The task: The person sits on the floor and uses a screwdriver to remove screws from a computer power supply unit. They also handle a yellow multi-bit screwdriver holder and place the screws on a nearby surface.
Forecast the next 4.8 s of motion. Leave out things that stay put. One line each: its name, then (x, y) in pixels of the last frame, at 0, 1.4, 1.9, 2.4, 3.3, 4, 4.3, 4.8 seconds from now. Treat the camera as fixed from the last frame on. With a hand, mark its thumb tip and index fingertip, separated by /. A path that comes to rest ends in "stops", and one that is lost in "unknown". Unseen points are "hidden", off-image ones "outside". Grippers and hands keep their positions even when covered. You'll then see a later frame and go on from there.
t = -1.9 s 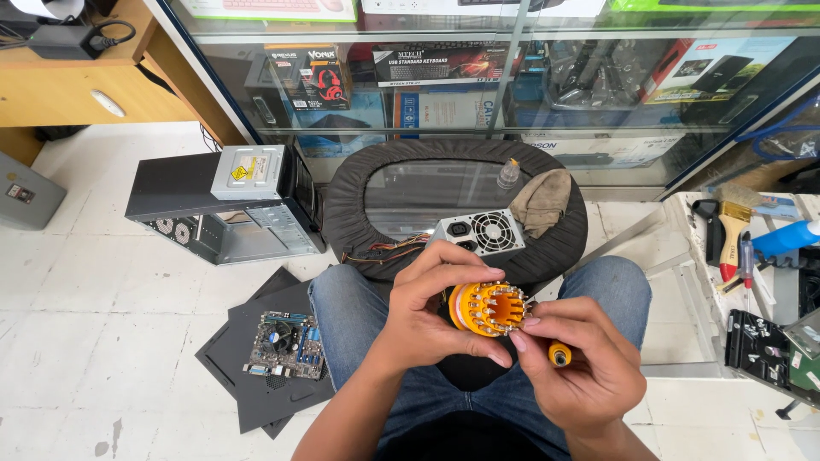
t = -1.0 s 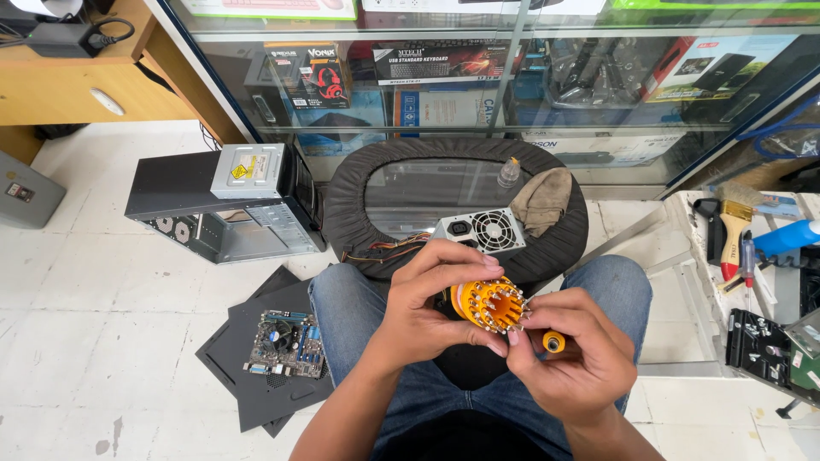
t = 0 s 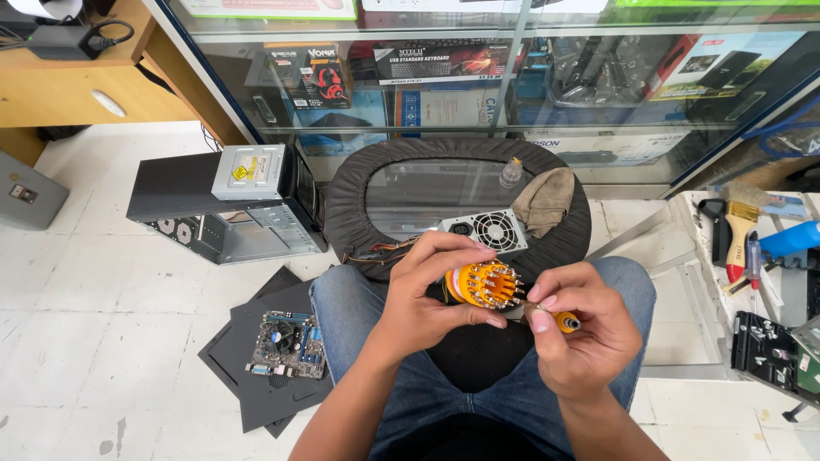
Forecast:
yellow screwdriver bit holder: (482, 284) (489, 293) (482, 288) (446, 218) (412, 196) (419, 196) stops
yellow and red screwdriver: (566, 321) (573, 336) (583, 333) (589, 331) (602, 302) (578, 312) (580, 328) (559, 310)
small metal screwdriver bit: (527, 303) (531, 312) (536, 301) (539, 309) (557, 276) (528, 283) (531, 283) (538, 284)
left hand: (503, 323)/(489, 254) (503, 324)/(493, 270) (503, 332)/(484, 259) (463, 235)/(445, 194) (420, 199)/(406, 184) (521, 297)/(519, 278) (533, 292)/(529, 292) (522, 273)/(524, 275)
right hand: (535, 307)/(551, 305) (537, 313)/(546, 312) (545, 311)/(557, 307) (541, 308)/(568, 310) (550, 282)/(569, 279) (526, 290)/(571, 292) (529, 299)/(566, 306) (564, 319)/(545, 273)

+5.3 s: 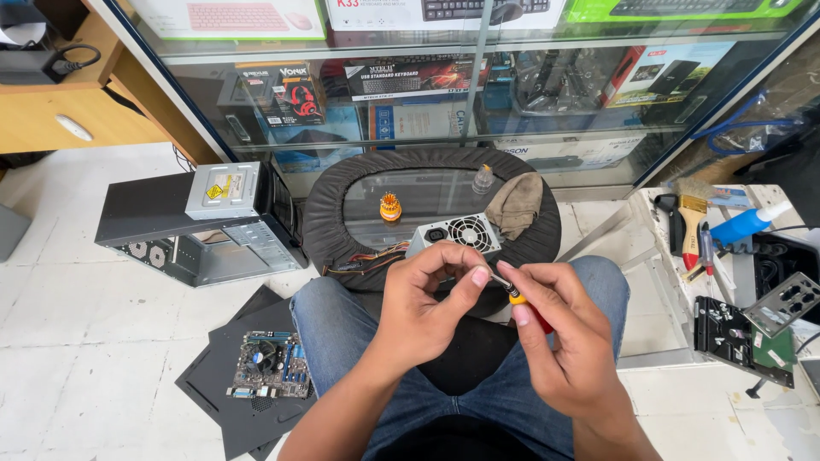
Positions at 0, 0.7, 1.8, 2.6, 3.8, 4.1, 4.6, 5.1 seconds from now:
yellow and red screwdriver: (523, 303) (539, 306) (499, 245) (494, 242) (495, 239) (496, 238) (489, 247) (500, 235)
left hand: (484, 271)/(484, 274) (502, 285)/(499, 285) (459, 243)/(459, 204) (464, 236)/(456, 204) (461, 243)/(469, 203) (461, 244)/(469, 203) (456, 247)/(471, 200) (470, 247)/(477, 202)
right hand: (521, 307)/(505, 266) (533, 306)/(516, 289) (495, 248)/(495, 234) (487, 242)/(487, 227) (489, 236)/(490, 236) (489, 237)/(493, 237) (492, 237)/(481, 234) (490, 231)/(491, 232)

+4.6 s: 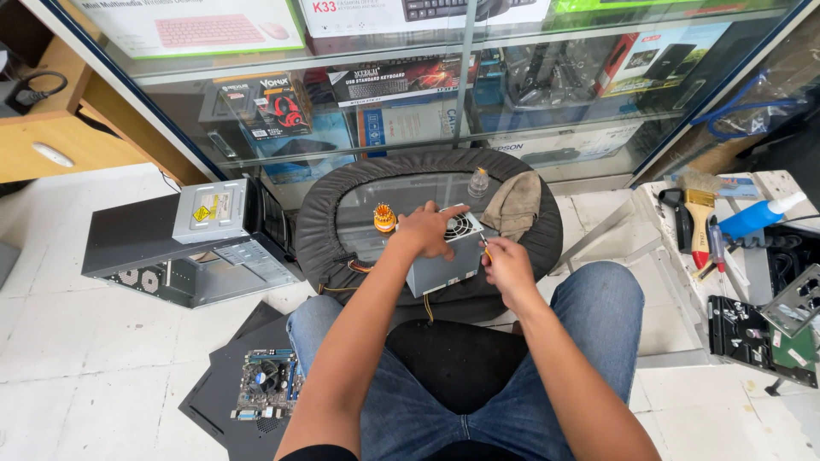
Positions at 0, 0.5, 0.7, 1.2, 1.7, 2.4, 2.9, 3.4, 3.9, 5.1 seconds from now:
yellow and red screwdriver: (487, 256) (498, 243) (496, 241) (490, 245) (495, 247) (500, 244) (494, 249) (497, 251) (490, 249) (504, 255)
right hand: (490, 246)/(478, 243) (487, 240)/(488, 240) (488, 241)/(492, 240) (484, 246)/(488, 243) (483, 244)/(487, 245) (490, 240)/(490, 241) (488, 244)/(491, 245) (491, 251)/(497, 257) (486, 254)/(490, 250) (491, 255)/(497, 239)

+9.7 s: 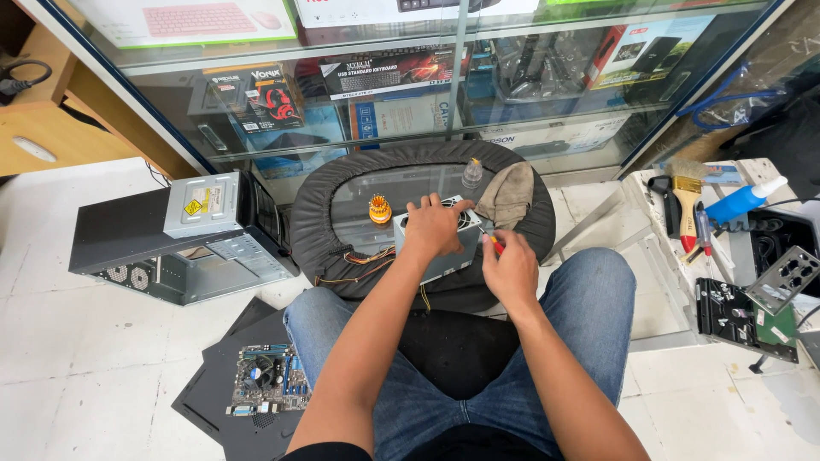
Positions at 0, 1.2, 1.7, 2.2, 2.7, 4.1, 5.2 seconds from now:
yellow and red screwdriver: (495, 241) (487, 236) (494, 234) (505, 240) (703, 326) (767, 356) (515, 279)
small screw: hidden hidden (478, 225) hidden hidden (745, 315) hidden
left hand: (463, 251)/(469, 202) (462, 251)/(469, 202) (462, 251)/(469, 202) (462, 258)/(470, 208) (470, 254)/(476, 210) (452, 238)/(452, 222) (427, 264)/(400, 209)
right hand: (486, 239)/(494, 235) (481, 241)/(487, 236) (477, 229)/(478, 234) (483, 232)/(485, 232) (675, 299)/(682, 295) (751, 329)/(751, 323) (521, 263)/(525, 231)

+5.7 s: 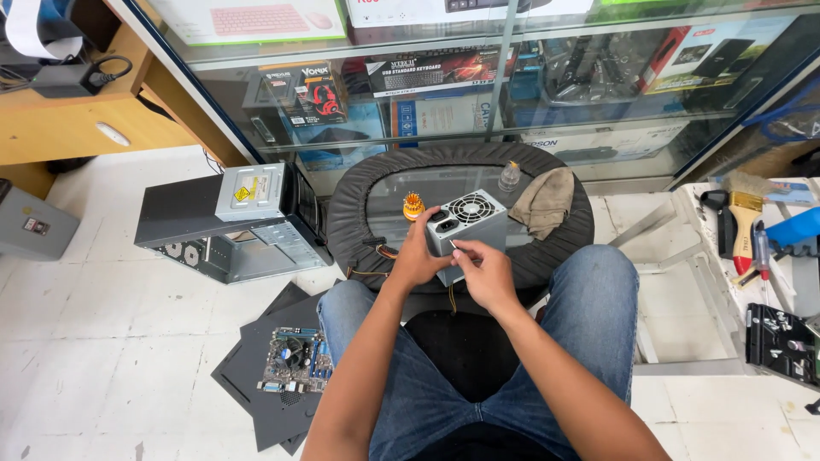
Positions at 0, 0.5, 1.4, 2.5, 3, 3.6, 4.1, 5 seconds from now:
right hand: (455, 252)/(452, 241) (454, 251)/(451, 242) (455, 249)/(452, 249) (454, 254)/(451, 249) (454, 251)/(450, 243) (457, 255)/(456, 253) (458, 251)/(463, 259) (459, 258)/(459, 249)

